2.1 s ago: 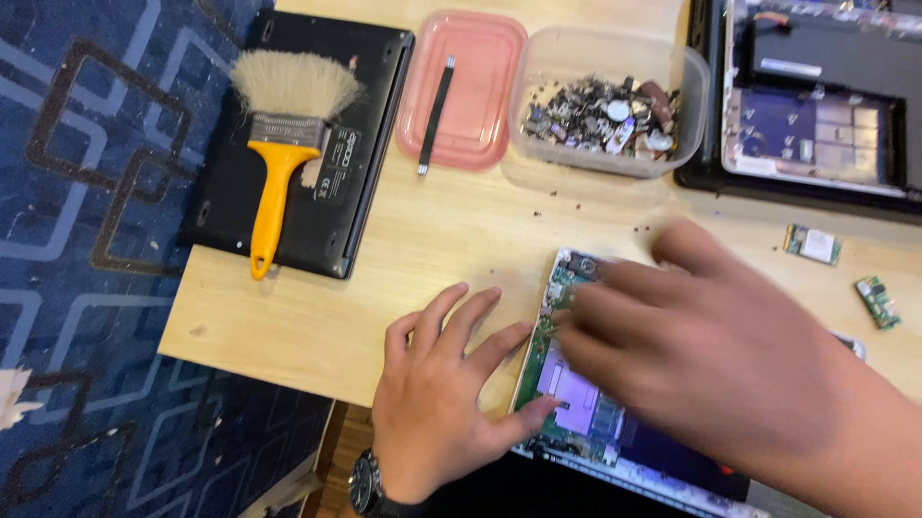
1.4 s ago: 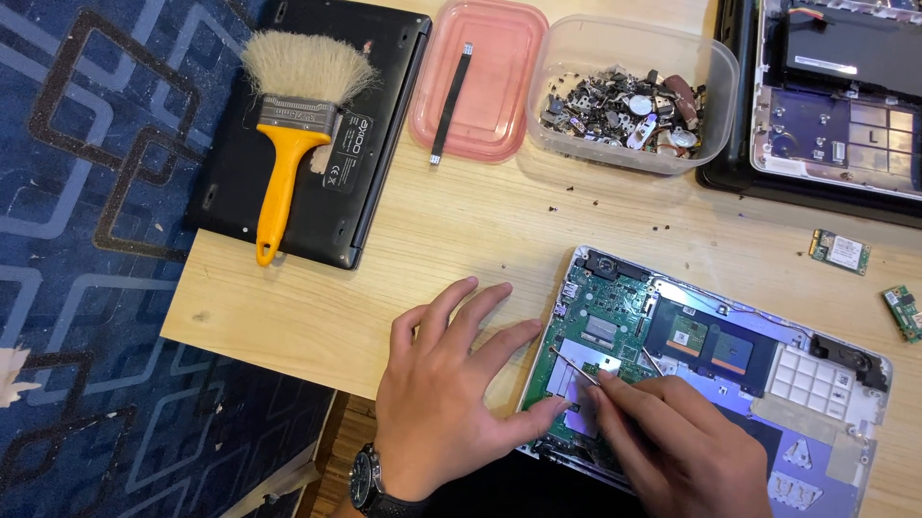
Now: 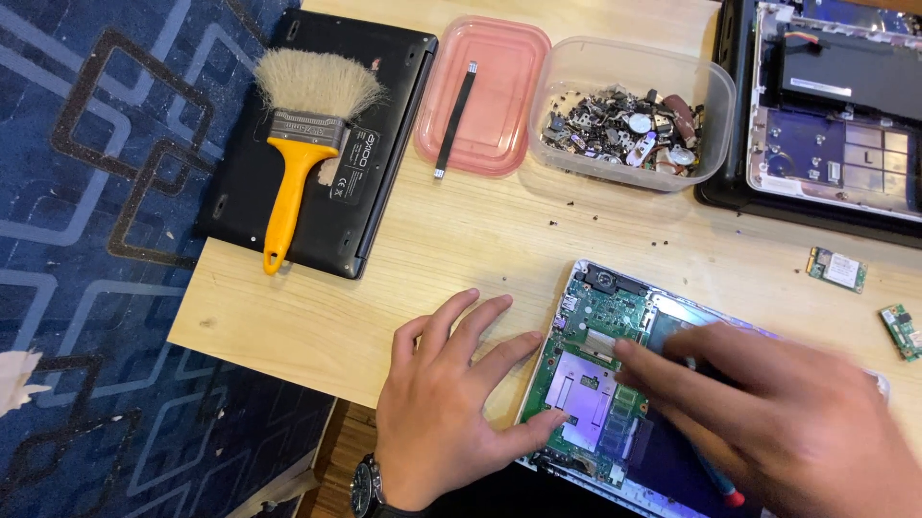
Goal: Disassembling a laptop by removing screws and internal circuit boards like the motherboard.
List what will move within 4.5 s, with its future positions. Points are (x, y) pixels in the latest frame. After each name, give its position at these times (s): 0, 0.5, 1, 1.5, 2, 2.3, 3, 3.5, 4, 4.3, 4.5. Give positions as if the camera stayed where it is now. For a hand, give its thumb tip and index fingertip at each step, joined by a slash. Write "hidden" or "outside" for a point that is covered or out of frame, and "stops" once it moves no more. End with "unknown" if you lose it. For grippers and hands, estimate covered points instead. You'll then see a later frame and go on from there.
blue precision screwdriver with red cap: (559, 310) (589, 385) (586, 384) (588, 382) (591, 363) (589, 366) (584, 374) (580, 381) (544, 290) (525, 244) (535, 265)
left hand: (564, 412)/(538, 342) (560, 411)/(535, 340) (556, 413)/(533, 341) (557, 414)/(534, 343) (560, 415)/(537, 340) (563, 414)/(539, 339) (564, 416)/(537, 343) (558, 416)/(536, 345) (560, 418)/(536, 344) (558, 420)/(513, 340) (524, 408)/(520, 321)
right hand: (645, 391)/(620, 353) (603, 424)/(595, 392) (599, 424)/(595, 391) (602, 421)/(597, 390) (643, 391)/(594, 364) (593, 331)/(579, 335) (656, 404)/(620, 365) (600, 428)/(591, 385) (635, 365)/(600, 360) (546, 346)/(546, 362) (523, 398)/(506, 340)

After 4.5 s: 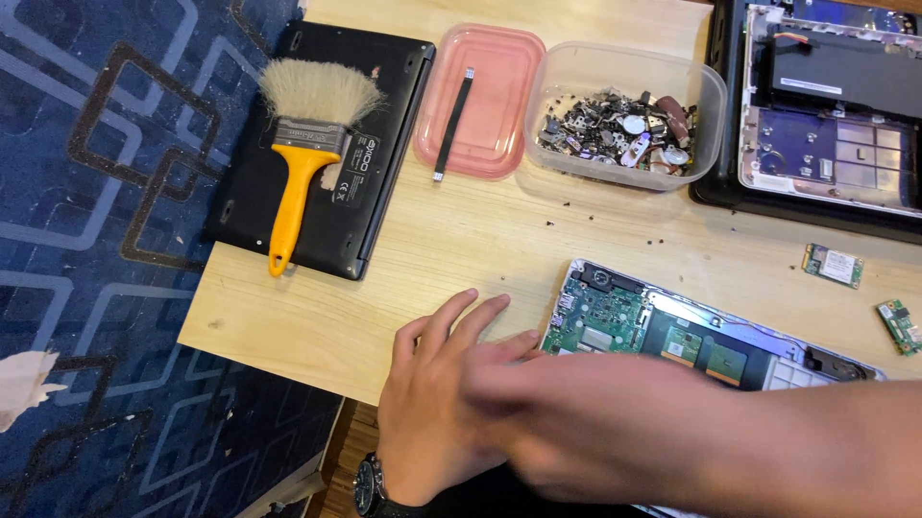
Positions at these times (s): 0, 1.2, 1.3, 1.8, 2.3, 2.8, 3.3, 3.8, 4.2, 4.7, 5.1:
blue precision screwdriver with red cap: (534, 261) (583, 365) (578, 356) (730, 309) outside (879, 212) (808, 232) (731, 390) (741, 392) (793, 301) (789, 293)
teal precision screwdriver with red cap: (706, 448) (706, 448) (706, 448) (706, 448) (706, 448) (706, 448) (706, 448) (706, 448) (727, 387) (798, 281) (782, 270)
green motherboard with silver shield: (594, 324) (594, 324) (594, 324) (594, 324) (594, 324) (594, 324) (594, 324) (627, 378) (595, 349) (585, 366) (578, 367)
open silver laptop chassis: (702, 363) (702, 363) (702, 363) (702, 363) (702, 363) (702, 363) (702, 363) (702, 363) (704, 422) (720, 417) (731, 418)
left hand: (526, 400)/(520, 316) (556, 405)/(533, 335) (556, 405)/(533, 334) (534, 383)/(541, 344) (527, 353)/(545, 355) (484, 271)/(477, 265) (534, 325)/(523, 277) (663, 453)/(634, 365) (636, 446)/(623, 370) (691, 478)/(696, 441) (652, 479)/(600, 369)
right hand: (523, 388)/(506, 333) (636, 405)/(593, 359) (628, 395)/(590, 351) (623, 390)/(626, 387) (909, 218)/(890, 216) (864, 216)/(877, 203) (801, 238)/(809, 225) (678, 448)/(729, 407) (715, 411)/(733, 416) (763, 304)/(802, 316) (761, 281)/(782, 291)

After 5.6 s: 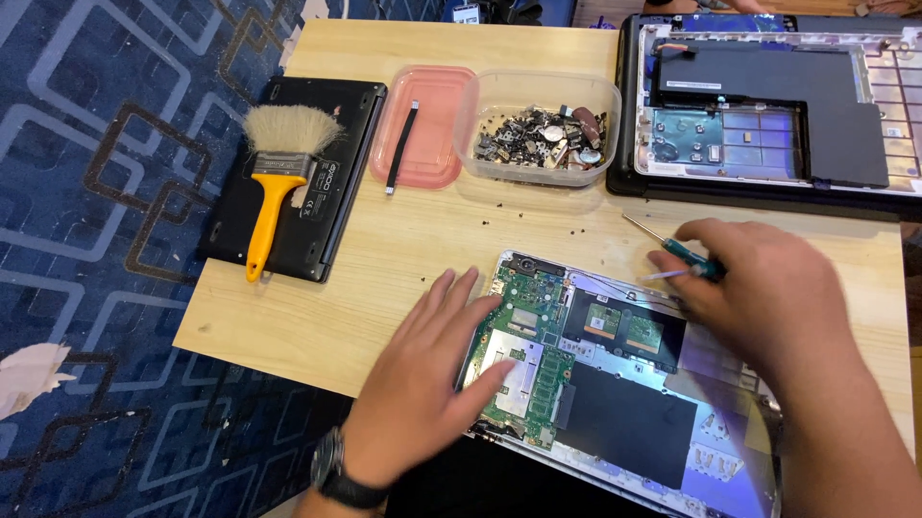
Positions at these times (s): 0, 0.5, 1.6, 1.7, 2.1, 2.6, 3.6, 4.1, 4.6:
blue precision screwdriver with red cap: (699, 270) (645, 311) (590, 357) (585, 349) (574, 342) (580, 332) (589, 337) (585, 336) (576, 330)
left hand: (518, 375)/(496, 307) (526, 375)/(524, 319) (521, 372)/(502, 283) (522, 372)/(502, 283) (522, 371)/(501, 284) (566, 457)/(478, 300) (564, 445)/(490, 309) (554, 435)/(517, 355) (572, 459)/(570, 452)
right hand: (656, 264)/(680, 257) (599, 299)/(598, 292) (537, 352)/(531, 315) (533, 353)/(533, 317) (528, 336)/(531, 324) (536, 325)/(530, 318) (547, 326)/(543, 318) (550, 307)/(559, 317) (542, 319)/(527, 314)

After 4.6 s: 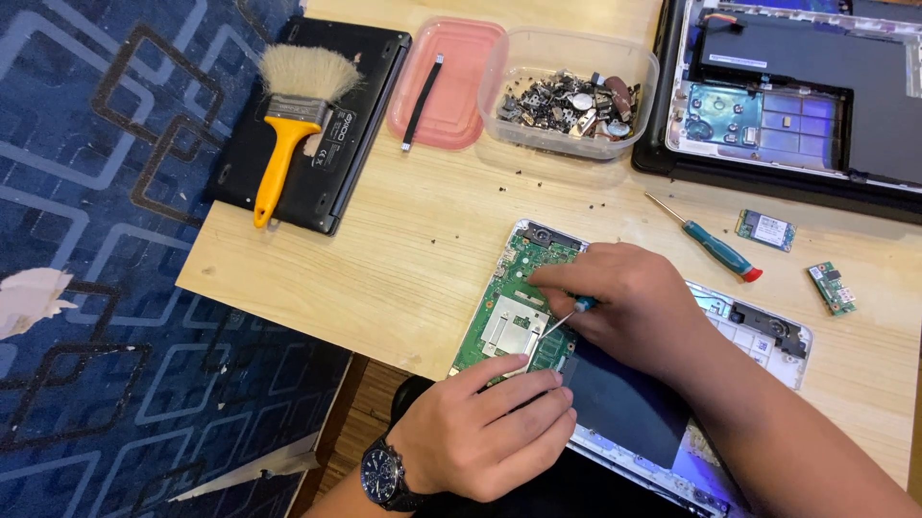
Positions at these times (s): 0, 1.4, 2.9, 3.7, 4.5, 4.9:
blue precision screwdriver with red cap: (582, 304) (716, 242) (659, 277) (825, 284) (835, 415) (848, 398)
green motherboard with silver shield: (521, 319) (553, 302) (375, 143) stops
left hand: (569, 426)/(567, 420) (558, 415)/(500, 325) (405, 211)/(337, 146) (517, 315)/(519, 295) (522, 426)/(521, 315) (533, 451)/(549, 315)
right hand: (549, 290)/(534, 283) (639, 235)/(638, 243) (606, 236)/(606, 236) (738, 221)/(738, 204) (772, 388)/(805, 379) (786, 376)/(823, 346)

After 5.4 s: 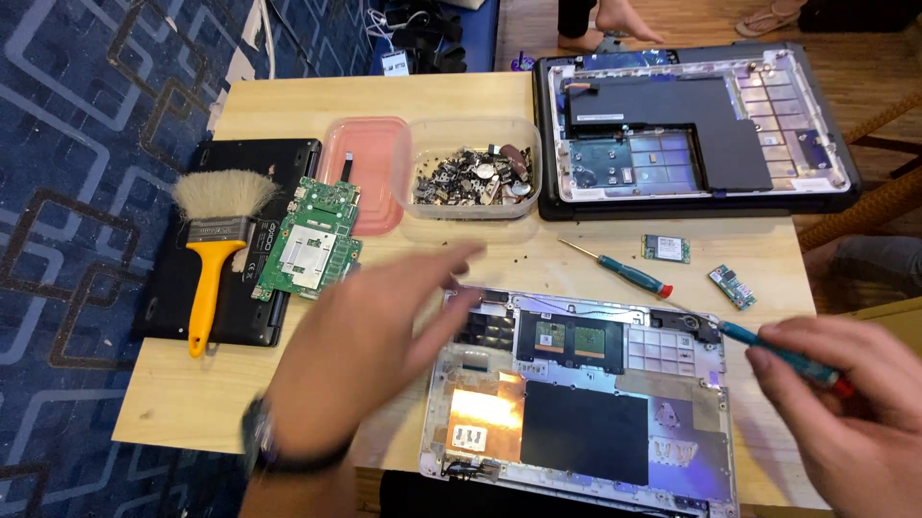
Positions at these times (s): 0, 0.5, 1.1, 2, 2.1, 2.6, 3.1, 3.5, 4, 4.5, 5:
blue precision screwdriver with red cap: (771, 347) (547, 247) (518, 260) (561, 253) (607, 255) (713, 255) (669, 165) (636, 136) stops
teal precision screwdriver with red cap: (619, 268) (619, 268) (619, 268) (619, 268) (619, 268) (619, 268) (619, 268) (619, 268) (629, 251) (585, 276) (574, 300)
left hand: (472, 305)/(480, 250) (423, 211)/(425, 203) (453, 226)/(452, 226) (442, 223)/(442, 224) (449, 228)/(449, 226) (472, 243)/(471, 239) (457, 228)/(460, 227) (454, 227)/(456, 225) (460, 231)/(461, 231) stops
right hand: (755, 350)/(767, 332) (518, 273)/(556, 273) (517, 291)/(544, 281) (567, 276)/(569, 274) (621, 269)/(616, 260) (706, 263)/(721, 248) (669, 170)/(681, 158) (628, 245)/(638, 239) (622, 262)/(617, 250) (581, 274)/(569, 270) (553, 302)/(553, 290)

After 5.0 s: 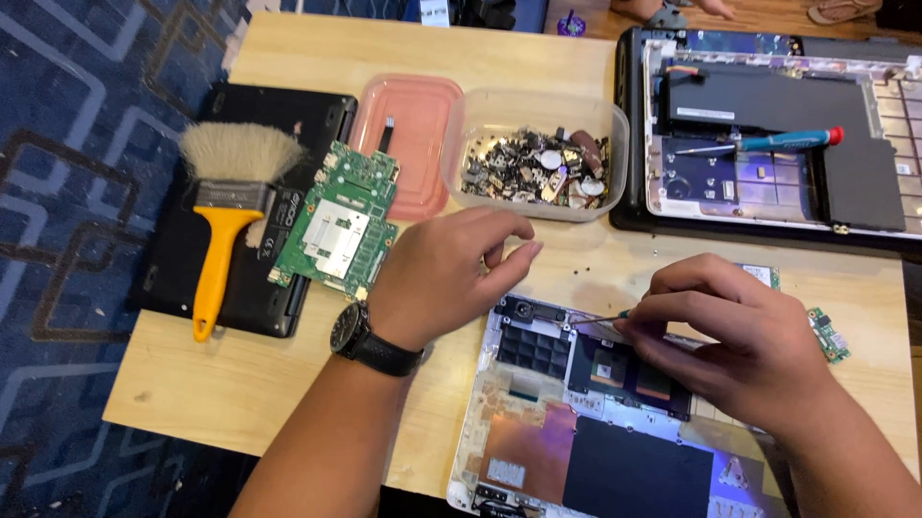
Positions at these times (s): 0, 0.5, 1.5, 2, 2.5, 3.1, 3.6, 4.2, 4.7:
teal precision screwdriver with red cap: (628, 317) (669, 280) (664, 293) (661, 295) (663, 292) (646, 323) (699, 418) (826, 494) (761, 490)
open silver laptop chassis: (631, 424) (631, 424) (631, 424) (631, 424) (631, 424) (631, 424) (643, 441) (674, 472) (648, 449)
left hand: (532, 247)/(528, 242) (546, 336)/(558, 327) (556, 318)/(559, 310) (549, 317)/(563, 320) (534, 316)/(535, 320) (545, 333)/(546, 293) (528, 307)/(550, 294) (556, 335)/(561, 295) outside/(518, 507)
right hand: (632, 337)/(635, 324) (658, 289)/(688, 282) (662, 295)/(682, 284) (661, 301)/(677, 288) (661, 299)/(676, 285) (642, 334)/(647, 316) (712, 440)/(713, 409) (817, 496)/(867, 509) (761, 491)/(799, 499)

